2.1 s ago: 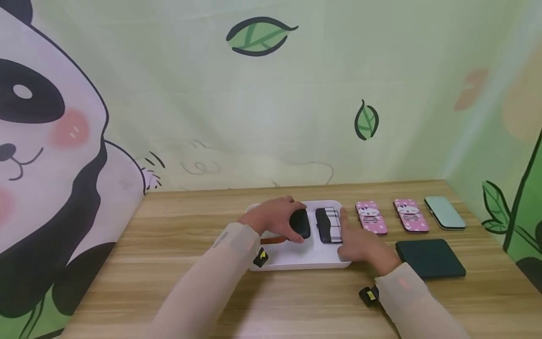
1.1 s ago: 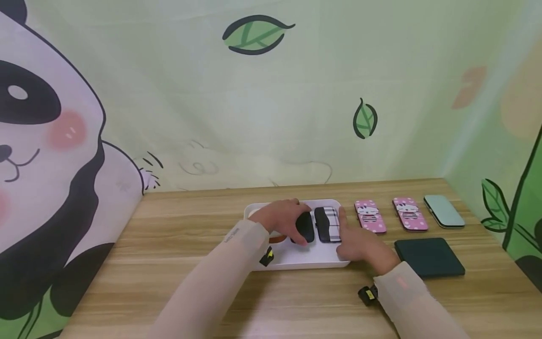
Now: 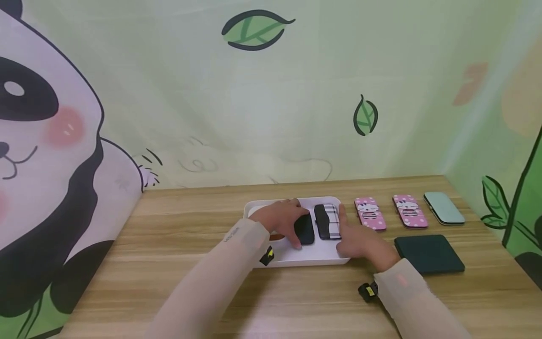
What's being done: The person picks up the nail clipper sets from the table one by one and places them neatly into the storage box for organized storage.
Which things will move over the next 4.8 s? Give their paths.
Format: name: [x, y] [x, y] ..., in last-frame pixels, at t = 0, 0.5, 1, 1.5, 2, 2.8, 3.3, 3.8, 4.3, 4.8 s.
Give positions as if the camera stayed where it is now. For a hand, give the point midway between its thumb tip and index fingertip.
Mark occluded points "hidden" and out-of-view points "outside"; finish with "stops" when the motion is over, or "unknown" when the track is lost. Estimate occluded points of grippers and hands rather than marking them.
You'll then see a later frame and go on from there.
left hand: [300, 226] [299, 223] [299, 222] [298, 214] [285, 206] [271, 202] [268, 205] [260, 206] [259, 212] [257, 216]
right hand: [331, 219] [331, 219] [331, 219] [331, 219] [330, 220] [330, 218] [330, 219] [326, 199] [330, 201] [331, 211]

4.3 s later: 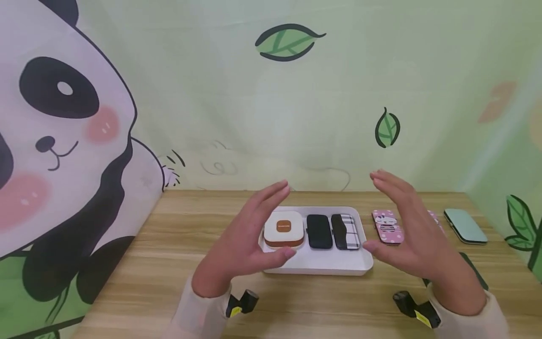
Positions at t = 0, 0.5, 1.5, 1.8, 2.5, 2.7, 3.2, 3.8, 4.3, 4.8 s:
left hand: [287, 215] [286, 219] [288, 217] [287, 214] [274, 198] [272, 201] [267, 212] [266, 226] [263, 228] [263, 229]
right hand: [357, 208] [362, 217] [364, 219] [364, 217] [366, 214] [366, 214] [363, 214] [360, 213] [359, 211] [358, 209]

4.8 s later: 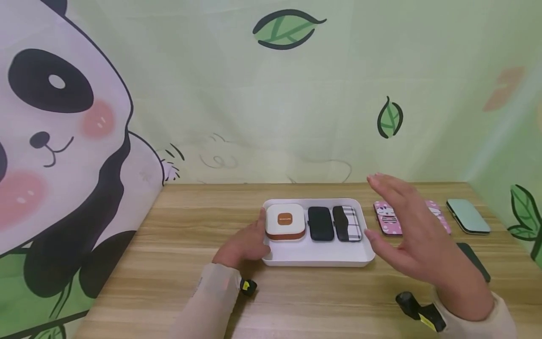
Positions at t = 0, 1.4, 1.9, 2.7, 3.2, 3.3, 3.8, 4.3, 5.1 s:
large dark green nail clipper case: [472, 260] [472, 260] [472, 260] [450, 262] [439, 252] [433, 247] [413, 230] [373, 219] [318, 218]
right hand: [358, 203] [383, 222] [410, 248] [420, 254] [407, 242] [404, 238] [387, 223] [355, 214] [307, 213]

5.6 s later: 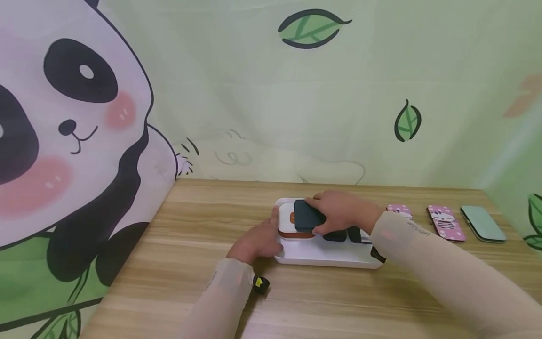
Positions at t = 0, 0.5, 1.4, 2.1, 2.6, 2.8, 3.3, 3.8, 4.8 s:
large dark green nail clipper case: [317, 217] [308, 218] [300, 216] stops
right hand: [302, 212] [294, 213] [287, 213] [289, 211] [323, 196] [339, 195] [371, 204] [380, 218] [379, 215]

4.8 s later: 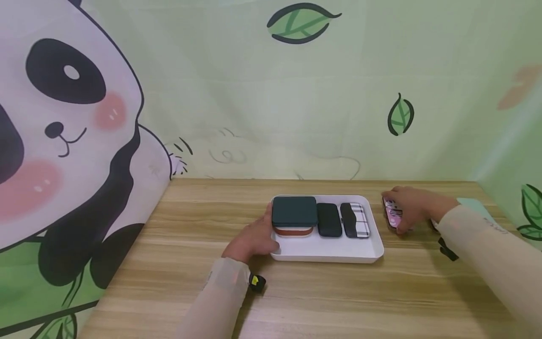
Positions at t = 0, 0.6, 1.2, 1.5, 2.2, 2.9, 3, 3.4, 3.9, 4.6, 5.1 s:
pink cartoon nail clipper case: [397, 212] [394, 207] [378, 205] [365, 207] [355, 217] stops
right hand: [375, 210] [373, 204] [358, 202] [347, 204] [337, 212] [338, 214] [338, 215] [338, 215] [339, 216] [349, 208] [377, 204]

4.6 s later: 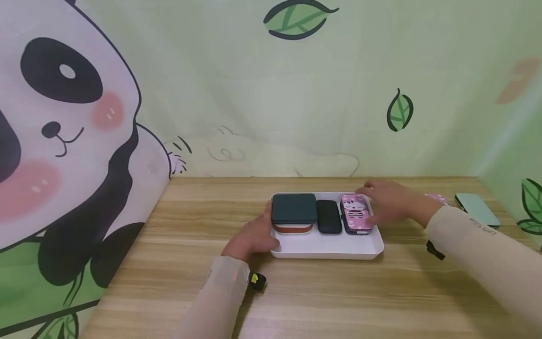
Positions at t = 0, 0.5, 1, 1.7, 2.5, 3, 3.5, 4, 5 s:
pink cartoon nail clipper case: [438, 200] [438, 200] [438, 200] [438, 210] [435, 213] [418, 203] [389, 200] [361, 204] [333, 212]
right hand: [348, 205] [376, 201] [402, 208] [416, 209] [410, 210] [396, 202] [369, 198] [340, 202] [316, 209]

